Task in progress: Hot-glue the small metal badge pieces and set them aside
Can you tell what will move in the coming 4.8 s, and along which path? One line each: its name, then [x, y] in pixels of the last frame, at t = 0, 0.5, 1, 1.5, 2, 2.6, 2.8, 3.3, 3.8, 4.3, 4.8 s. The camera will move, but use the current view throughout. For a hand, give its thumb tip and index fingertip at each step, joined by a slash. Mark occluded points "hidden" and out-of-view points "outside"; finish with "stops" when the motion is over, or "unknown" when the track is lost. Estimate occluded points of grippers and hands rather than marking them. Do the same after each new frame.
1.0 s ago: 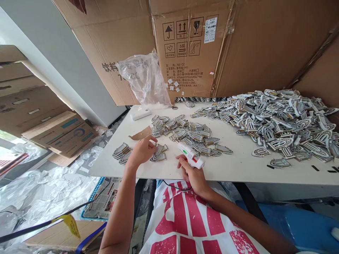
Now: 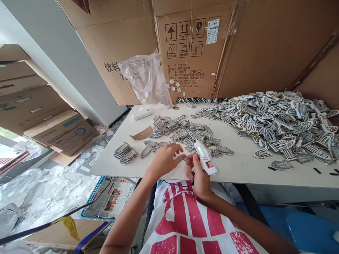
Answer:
white hot glue gun: [204, 157] [202, 156] [197, 156] [195, 156] [196, 154] [196, 156] [195, 157] stops
small metal badge piece: [186, 158] [183, 154] [178, 139] [176, 138] [175, 139] [167, 131] [160, 134] [172, 144] [172, 147] stops
left hand: [180, 156]/[181, 155] [185, 156]/[183, 156] [181, 142]/[176, 141] [182, 142]/[176, 143] [175, 141]/[176, 143] [171, 137]/[165, 133] [170, 136]/[165, 130] [175, 141]/[172, 135] [177, 142]/[173, 136] stops
right hand: [195, 154]/[188, 162] [191, 154]/[187, 162] [186, 155]/[182, 165] [184, 154]/[185, 167] [184, 154]/[182, 164] [185, 156]/[181, 156] [184, 156]/[181, 156] [183, 157]/[180, 164] [182, 157]/[180, 166] [182, 157]/[182, 169] [183, 157]/[183, 170]

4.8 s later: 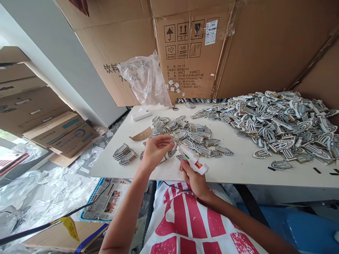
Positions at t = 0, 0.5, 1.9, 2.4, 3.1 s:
white hot glue gun: [193, 159] [194, 160] [189, 157] [194, 156] [206, 152]
small metal badge piece: [172, 149] [172, 150] [161, 140] [162, 146] [169, 142]
left hand: [177, 144]/[173, 138] [177, 144]/[173, 138] [166, 140]/[167, 135] [161, 148]/[165, 148] [196, 174]/[194, 162]
right hand: [182, 159]/[183, 171] [182, 158]/[183, 172] [179, 158]/[181, 169] [183, 157]/[183, 167] [197, 151]/[188, 155]

